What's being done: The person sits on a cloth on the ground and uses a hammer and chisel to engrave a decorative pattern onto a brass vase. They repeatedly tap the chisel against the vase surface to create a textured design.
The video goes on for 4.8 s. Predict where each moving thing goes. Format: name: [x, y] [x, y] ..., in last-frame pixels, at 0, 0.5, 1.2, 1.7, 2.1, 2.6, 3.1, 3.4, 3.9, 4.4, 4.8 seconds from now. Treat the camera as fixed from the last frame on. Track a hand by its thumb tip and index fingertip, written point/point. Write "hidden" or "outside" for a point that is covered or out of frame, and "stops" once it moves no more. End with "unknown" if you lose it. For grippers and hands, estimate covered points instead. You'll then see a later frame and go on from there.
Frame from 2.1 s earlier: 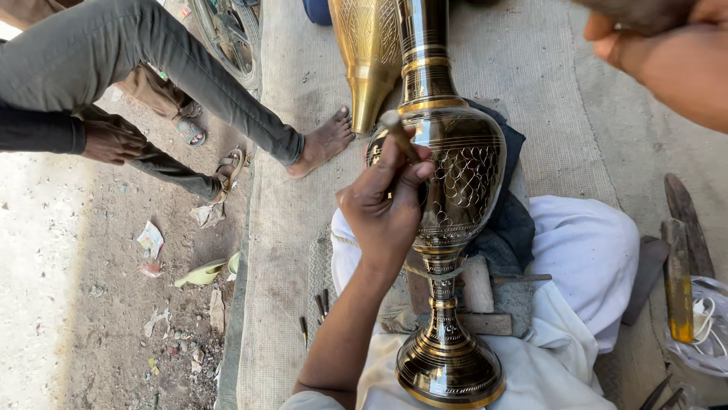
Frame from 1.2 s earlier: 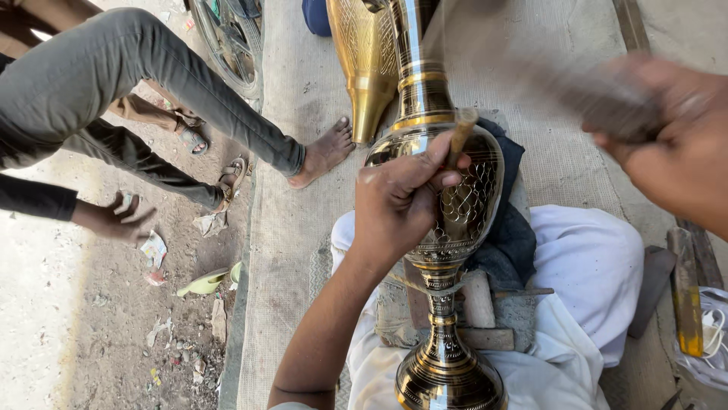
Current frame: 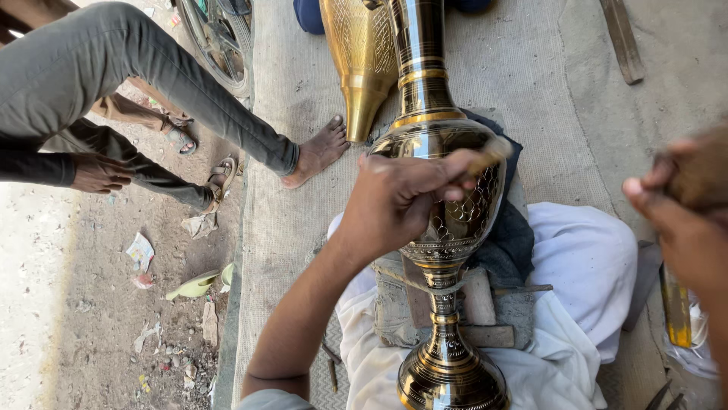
small metal chisel: [478, 164] [402, 172] [438, 155] [490, 184] [514, 224] [439, 165] [441, 179] [396, 187] [411, 182] [489, 198] [418, 189]
wooden mallet stick: [700, 171] [486, 103] [634, 80] [618, 179] [596, 238] [536, 194] [666, 116] [486, 125] [595, 104] [582, 215] [657, 133]
left hand: [438, 185]/[481, 160] [423, 187]/[411, 161] [437, 180]/[440, 141] [436, 201]/[490, 173] [436, 212]/[500, 207] [438, 191]/[441, 145] [434, 196]/[444, 161] [416, 198]/[395, 165] [427, 194]/[412, 161] [428, 214]/[485, 184] [419, 202]/[429, 169]
right hand: [630, 186]/[649, 167] [618, 84]/[562, 55] [589, 129]/[582, 85] [636, 218]/[643, 204] [590, 258]/[609, 245] [531, 249]/[563, 214] [599, 144]/[606, 121] [590, 136]/[585, 123] [586, 136]/[584, 126] [605, 222]/[612, 214] [603, 157]/[608, 146]

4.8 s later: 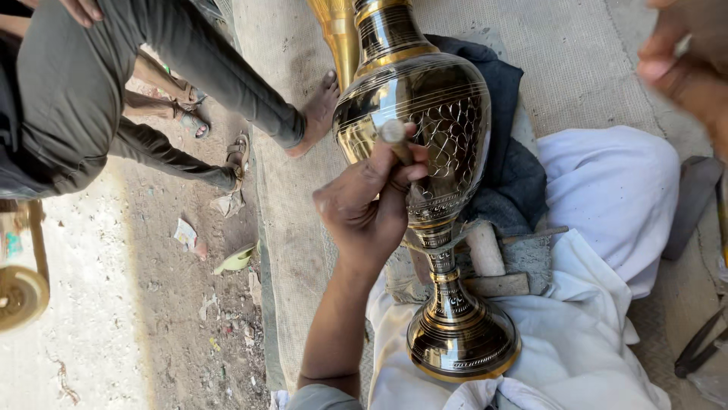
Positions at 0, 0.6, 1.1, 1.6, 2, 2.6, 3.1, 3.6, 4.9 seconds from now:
small metal chisel: [399, 146] [373, 167] [400, 146] [441, 145] [480, 156] [493, 194] [399, 135] [433, 144] [371, 168]
wooden mallet stick: [705, 23] [386, 19] [512, 53] [566, 84] [598, 165] [675, 242] [612, 134] [556, 106] hidden
left hand: [405, 159]/[405, 123] [403, 167]/[384, 151] [410, 156]/[398, 125] [422, 165]/[434, 130] [415, 185]/[476, 137] [420, 195]/[471, 184] [418, 163]/[398, 115] [406, 170]/[435, 128] [409, 167]/[362, 144]
right hand: [633, 68]/[640, 52] [611, 58]/[596, 23] [642, 44]/outside [632, 100]/[627, 59] [616, 195]/[629, 188] [572, 213]/[594, 195] [545, 204]/[590, 176] [595, 143]/[582, 90] [601, 103]/[604, 75]

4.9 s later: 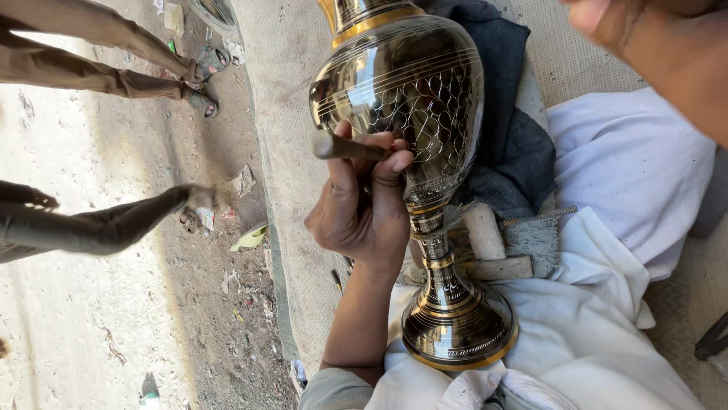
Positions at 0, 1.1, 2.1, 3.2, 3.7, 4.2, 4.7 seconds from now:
small metal chisel: [355, 150] [484, 151] [383, 135] hidden hidden [437, 133] [474, 131]
wooden mallet stick: hidden [687, 179] [563, 127] [484, 124] [421, 109] [498, 123] [582, 138]
left hand: [398, 146]/[343, 124] [420, 172]/[478, 139] [411, 155]/[390, 113] [389, 177]/[377, 174] [392, 160]/[349, 150] [419, 153]/[426, 117] [430, 164]/[475, 122]
right hand: [624, 63]/[629, 29] [625, 180]/[636, 175] [574, 190]/[606, 164] [603, 73]/[604, 49] [623, 74]/[624, 49] [639, 86]/[645, 60] [633, 174]/[646, 146]

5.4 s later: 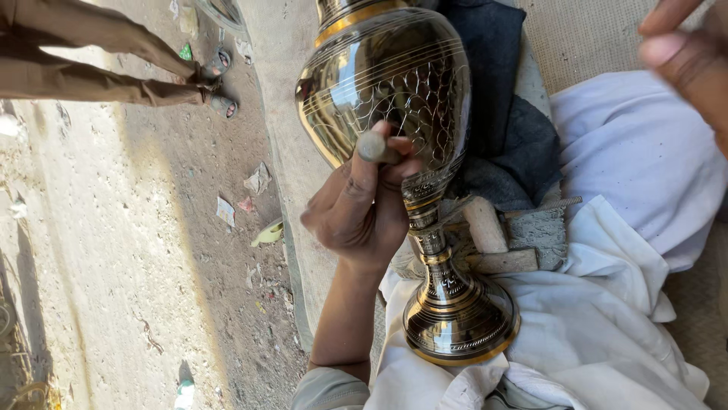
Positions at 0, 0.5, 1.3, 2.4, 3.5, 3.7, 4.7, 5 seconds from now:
small metal chisel: [382, 153] [470, 159] [449, 127] [365, 147] [365, 146] [365, 146] [424, 130] [372, 151]
wooden mallet stick: [642, 144] [680, 162] [712, 120] [495, 14] [273, 122] [425, 66] [575, 152] [499, 106]
left hand: [404, 148]/[380, 126] [418, 164]/[480, 131] [415, 155]/[435, 108] [377, 152]/[361, 121] [358, 167]/[356, 160] [375, 148]/[381, 129] [396, 150]/[437, 121] [386, 159]/[363, 141]
right hand: [624, 59]/[635, 27] [643, 170]/[658, 166] [632, 148]/[642, 144] [606, 68]/[611, 32] [563, 91]/[546, 49] [595, 80]/[583, 28] [571, 180]/[590, 172] [579, 122]/[591, 97]

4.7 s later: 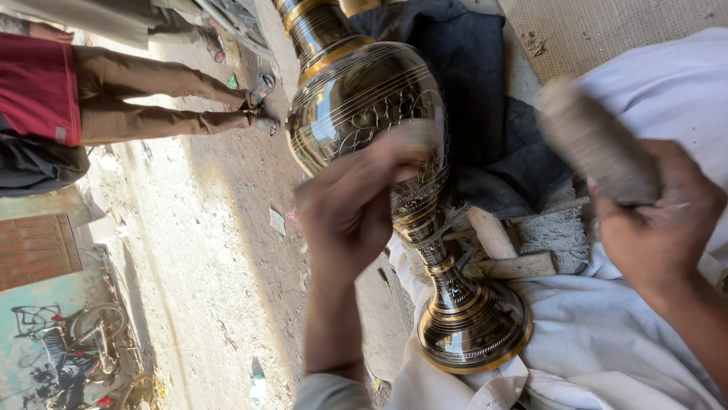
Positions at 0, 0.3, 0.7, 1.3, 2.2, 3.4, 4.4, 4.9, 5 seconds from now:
small metal chisel: [412, 146] [365, 170] [413, 177] [486, 187] hidden [369, 141] [350, 119] [358, 135] [356, 113]
wooden mallet stick: [599, 142] [506, 104] [521, 109] [698, 199] [451, 160] [468, 68] [531, 118] [418, 71] [604, 27]
left hand: [391, 165]/[418, 138] [383, 175]/[351, 164] [397, 173]/[394, 157] [418, 186]/[457, 167] [373, 196]/[356, 183] [370, 152]/[377, 120] [367, 139]/[366, 92] [361, 136]/[345, 102] [369, 136]/[363, 98]
right hand: [599, 172]/[619, 162] [598, 111]/[606, 83] [625, 85]/[634, 62] [623, 179]/[646, 177] [540, 32]/[546, 18] [586, 66]/[574, 54] [564, 171]/[574, 139] [550, 83]/[540, 37] [558, 87]/[549, 41]

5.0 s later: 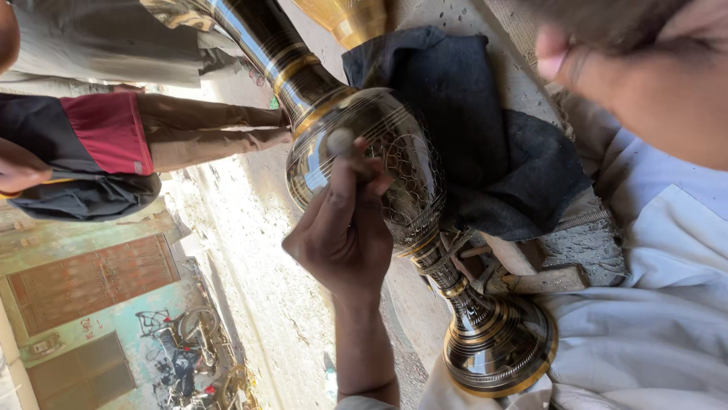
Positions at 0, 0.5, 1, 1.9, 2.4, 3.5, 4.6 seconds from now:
small metal chisel: [350, 155] [448, 169] [450, 205] [434, 148] [407, 147] [424, 133] [450, 214]
wooden mallet stick: [609, 20] [554, 167] [575, 211] [552, 142] [613, 79] [633, 76] [638, 244]
left hand: [369, 170]/[351, 144] [386, 192]/[446, 156] [388, 198]/[442, 192] [382, 174]/[429, 134] [376, 176]/[400, 135] [374, 176]/[426, 119] [473, 233]/[459, 203]
right hand: [566, 90]/[546, 46] [590, 183]/[605, 159] [599, 212]/[606, 193] [589, 172]/[592, 137] [589, 151]/[586, 125] [575, 150]/[588, 118] [632, 300]/[637, 239]

